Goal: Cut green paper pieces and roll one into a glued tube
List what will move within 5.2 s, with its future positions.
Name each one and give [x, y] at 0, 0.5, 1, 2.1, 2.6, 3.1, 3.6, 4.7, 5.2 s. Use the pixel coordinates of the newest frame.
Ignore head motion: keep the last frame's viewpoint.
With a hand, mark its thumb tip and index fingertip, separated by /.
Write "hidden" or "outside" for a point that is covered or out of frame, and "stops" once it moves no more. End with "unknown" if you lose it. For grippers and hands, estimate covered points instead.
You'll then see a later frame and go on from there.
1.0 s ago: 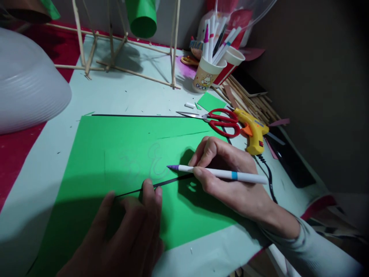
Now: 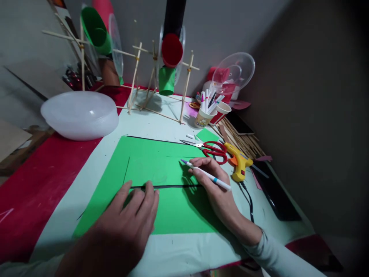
left hand: [152, 214]/[159, 198] [213, 229]/[202, 230] [199, 214]/[192, 216] [204, 217]/[195, 212] [202, 223]/[192, 214] [201, 218]/[194, 215] [201, 218]/[193, 216] [205, 226]/[194, 219] [204, 228]/[194, 220]
right hand: [196, 168]/[197, 168] [201, 166]/[200, 166] [196, 166]/[199, 169] [191, 168]/[193, 171] [192, 169]/[195, 173] [191, 169]/[194, 174] [191, 171]/[196, 175] [187, 171]/[189, 172] [192, 172]/[197, 177]

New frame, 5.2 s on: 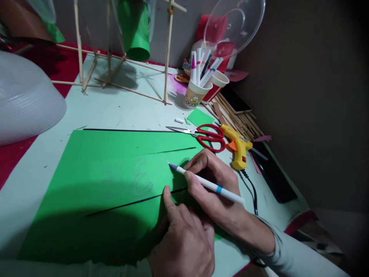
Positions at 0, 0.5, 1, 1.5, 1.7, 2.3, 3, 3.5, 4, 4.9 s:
white marker with purple tip: [206, 183] [207, 193] [221, 190] [228, 178] [213, 183] [205, 185] [202, 186] [193, 178] [200, 173] [215, 192]
left hand: [204, 233]/[192, 226] [205, 232]/[199, 211] [202, 230]/[191, 223] [200, 230]/[189, 225] [203, 230]/[191, 222] [204, 232]/[194, 222] [207, 233]/[194, 218] [206, 235]/[196, 222] [203, 233]/[193, 229] [204, 233]/[193, 221]
right hand: [186, 176]/[194, 182] [185, 186]/[195, 193] [197, 181]/[209, 190] [203, 169]/[213, 178] [191, 174]/[198, 180] [183, 179]/[190, 184] [182, 182]/[187, 185] [177, 181]/[178, 176] [184, 169]/[186, 170] [191, 183]/[200, 190]

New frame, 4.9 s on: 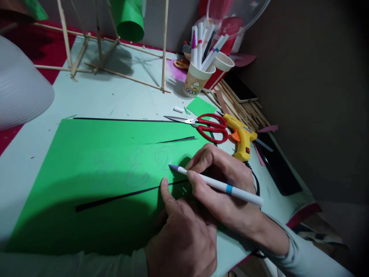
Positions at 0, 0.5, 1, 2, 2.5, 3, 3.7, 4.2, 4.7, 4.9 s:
white marker with purple tip: [216, 184] [218, 182] [233, 177] [248, 161] [235, 174] [235, 173] [231, 173] [234, 177] [242, 175] [248, 165]
left hand: [203, 226]/[192, 213] [203, 223]/[193, 208] [205, 224]/[190, 218] [205, 224]/[188, 222] [209, 220]/[196, 212] [191, 218]/[195, 191] [187, 218]/[196, 192] [186, 217]/[196, 193] [191, 219]/[196, 193] [190, 218]/[198, 190]
right hand: [189, 175]/[199, 181] [192, 174]/[202, 181] [205, 166]/[217, 174] [223, 147]/[233, 149] [214, 159]/[217, 168] [207, 161]/[214, 169] [203, 161]/[212, 170] [205, 165]/[214, 172] [212, 162]/[221, 170] [224, 151]/[230, 158]

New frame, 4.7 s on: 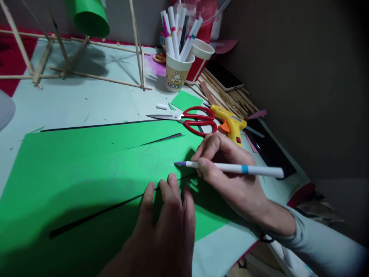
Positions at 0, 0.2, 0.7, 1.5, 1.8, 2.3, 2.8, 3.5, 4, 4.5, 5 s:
white marker with purple tip: [229, 168] [234, 157] [213, 156] [180, 154] [181, 155] [191, 153] [182, 158] [182, 160] [208, 123] [192, 138] [180, 158]
green paper strip: [118, 175] [115, 175] [98, 180] [103, 179] [101, 180] [101, 181] [102, 180] [100, 180] [106, 180] stops
right hand: [198, 159]/[207, 167] [208, 145]/[215, 153] unknown

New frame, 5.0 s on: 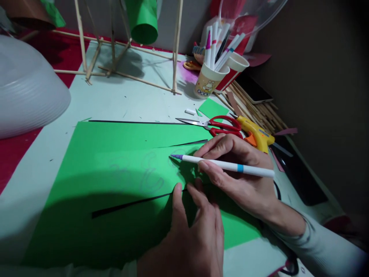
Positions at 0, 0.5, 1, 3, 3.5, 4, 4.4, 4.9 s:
white marker with purple tip: [222, 165] [220, 167] [217, 164] [283, 156] [280, 154] [293, 166] [279, 170] [281, 168]
green paper strip: [150, 173] [149, 173] [149, 173] [186, 174] [186, 174] [185, 176] [178, 173] [168, 174]
right hand: [198, 166]/[207, 167] [195, 169]/[204, 169] [193, 166]/[201, 166] [267, 145]/[265, 149] [256, 151]/[259, 147] [259, 154]/[264, 159] [240, 160]/[251, 168] [240, 157]/[248, 166]

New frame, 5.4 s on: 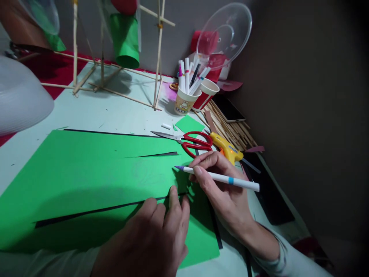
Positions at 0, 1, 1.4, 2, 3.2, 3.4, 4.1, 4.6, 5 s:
white marker with purple tip: [217, 177] [208, 177] [206, 176] [206, 180] [209, 181] [211, 183] [214, 196] [215, 179] [208, 179]
green paper strip: [119, 182] [123, 181] [122, 181] [123, 180] [128, 175] stops
left hand: [186, 234]/[187, 204] [185, 231]/[189, 205] [185, 229]/[189, 204] [183, 231]/[189, 207] [175, 236]/[186, 209] [172, 236]/[186, 211] [174, 240]/[185, 216] [175, 243]/[188, 215] [178, 234]/[188, 207]
right hand: [197, 166]/[198, 178] [188, 171]/[190, 174] [187, 170]/[189, 174] [186, 174]/[189, 180] [189, 172]/[195, 182] [191, 174]/[198, 183] [189, 186]/[196, 195] [193, 170]/[196, 176] [186, 174]/[189, 177]

